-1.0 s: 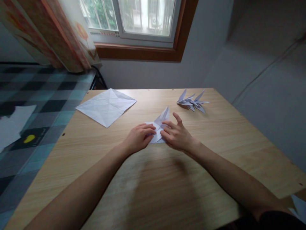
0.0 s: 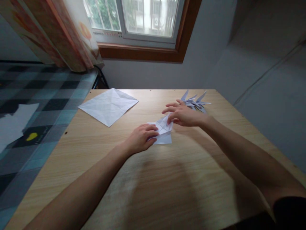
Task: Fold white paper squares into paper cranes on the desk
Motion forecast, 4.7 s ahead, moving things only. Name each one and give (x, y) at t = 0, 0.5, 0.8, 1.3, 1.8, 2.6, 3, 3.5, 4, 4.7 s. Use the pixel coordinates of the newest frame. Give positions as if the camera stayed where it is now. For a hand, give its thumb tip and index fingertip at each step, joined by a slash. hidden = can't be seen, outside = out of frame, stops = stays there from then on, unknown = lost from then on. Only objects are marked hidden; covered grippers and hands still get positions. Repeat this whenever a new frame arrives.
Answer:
small partly folded white paper crane: (162, 130) (162, 131) (162, 130) (160, 129) (162, 130) (159, 131) (160, 131) (162, 131) (161, 129) (156, 127)
left hand: (156, 139)/(159, 138) (155, 139)/(161, 130) (156, 139)/(160, 137) (158, 140)/(161, 135) (157, 143)/(160, 136) (158, 143)/(157, 120) (159, 144)/(160, 134) (160, 146)/(160, 131) (160, 145)/(158, 130) (154, 129)/(148, 117)
right hand: (172, 122)/(169, 126) (175, 113)/(172, 118) (175, 111)/(173, 115) (162, 133)/(160, 122) (163, 124)/(165, 112) (168, 131)/(160, 128) (163, 135)/(160, 127) (168, 126)/(167, 117) (174, 117)/(166, 119) (162, 132)/(166, 114)

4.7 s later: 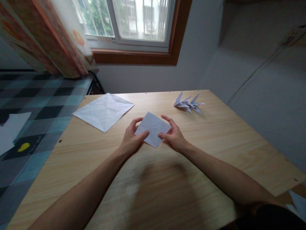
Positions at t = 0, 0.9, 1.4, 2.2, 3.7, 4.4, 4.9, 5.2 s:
small partly folded white paper crane: (153, 130) (156, 129) (155, 127) (158, 130) (156, 133) (155, 136) (157, 132) (156, 132)
left hand: (151, 132)/(145, 120) (155, 142)/(154, 141) (148, 134)/(147, 132) (152, 137)/(153, 136) (155, 145)/(154, 133) (145, 137)/(152, 130) (156, 145)/(152, 134) (156, 142)/(150, 136)
right hand: (158, 134)/(161, 117) (160, 144)/(161, 142) (162, 134)/(162, 133) (163, 146)/(162, 150) (166, 134)/(161, 137) (162, 145)/(165, 140) (165, 135)/(167, 131) (166, 134)/(164, 134)

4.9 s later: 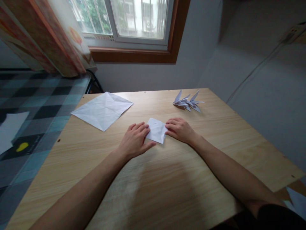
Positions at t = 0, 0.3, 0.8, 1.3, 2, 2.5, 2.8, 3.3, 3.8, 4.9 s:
small partly folded white paper crane: (156, 130) (155, 130) (155, 132) (154, 131) (154, 129) (154, 127) (154, 128) (151, 127) (151, 128) (155, 129)
left hand: (155, 143)/(151, 133) (155, 141)/(149, 135) (142, 136)/(144, 136) (149, 136)/(148, 136) (148, 140)/(151, 136) (149, 136)/(148, 136) (149, 135)/(148, 135) (144, 130)/(142, 112) (147, 130)/(142, 136) (148, 138)/(155, 137)
right hand: (164, 133)/(166, 130) (164, 132)/(163, 133) (163, 133)/(165, 137) (153, 143)/(148, 138) (161, 135)/(156, 137) (164, 138)/(157, 138) (160, 138)/(156, 135) (159, 140)/(152, 142) (154, 144)/(148, 142) (158, 135)/(159, 137)

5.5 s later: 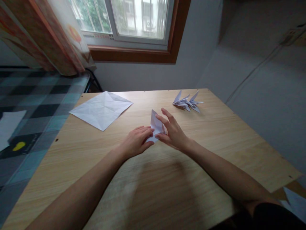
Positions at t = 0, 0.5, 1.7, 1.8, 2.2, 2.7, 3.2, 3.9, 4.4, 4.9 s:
small partly folded white paper crane: (156, 129) (156, 130) (154, 135) (154, 136) (155, 135) (155, 131) (153, 135) (153, 137) (152, 138) (150, 137)
left hand: (153, 142)/(153, 138) (152, 143)/(157, 136) (149, 137)/(152, 135) (152, 141)/(153, 135) (158, 152)/(156, 131) (150, 135)/(152, 130) (144, 135)/(151, 130) (143, 139)/(151, 132) (145, 133)/(149, 134) (146, 130)/(146, 135)
right hand: (156, 135)/(156, 117) (160, 134)/(158, 124) (157, 140)/(157, 138) (155, 143)/(154, 136) (155, 156)/(153, 128) (160, 133)/(155, 126) (158, 135)/(154, 129) (162, 134)/(157, 134) (159, 131)/(159, 134) (156, 133)/(157, 136)

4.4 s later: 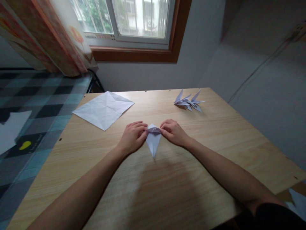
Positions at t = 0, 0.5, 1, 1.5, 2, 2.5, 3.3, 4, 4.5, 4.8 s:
small partly folded white paper crane: (153, 137) (151, 137) (151, 134) (153, 129) (153, 125) (154, 135) (153, 135) (153, 134) stops
left hand: (146, 132)/(150, 133) (147, 129)/(147, 135) (145, 131)/(143, 131) (145, 126)/(143, 128) (143, 126)/(144, 125) (150, 135)/(151, 135) (153, 138)/(151, 136) (153, 138)/(150, 134) (152, 138)/(149, 127) (149, 135)/(147, 127)
right hand: (160, 131)/(160, 133) (157, 133)/(158, 136) (156, 131)/(158, 127) (157, 127)/(157, 121) (163, 122)/(162, 121) (162, 133)/(158, 136) (155, 132)/(152, 122) (157, 131)/(155, 123) (158, 132)/(158, 126) (161, 130)/(159, 128)

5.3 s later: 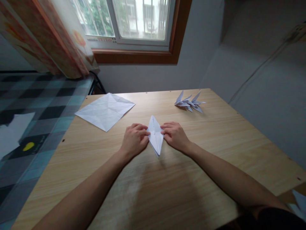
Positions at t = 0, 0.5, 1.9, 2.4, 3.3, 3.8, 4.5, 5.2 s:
left hand: (147, 135)/(151, 136) (156, 146)/(158, 132) (151, 137)/(152, 137) (152, 135)/(149, 138) (151, 139)/(155, 136) (152, 140)/(157, 136) (154, 140)/(156, 138) (157, 142)/(158, 139)
right hand: (165, 134)/(160, 136) (161, 140)/(156, 127) (160, 139)/(160, 138) (160, 133)/(163, 136) (165, 136)/(164, 140) (161, 131)/(157, 124) (163, 133)/(158, 135) (162, 134)/(160, 128)

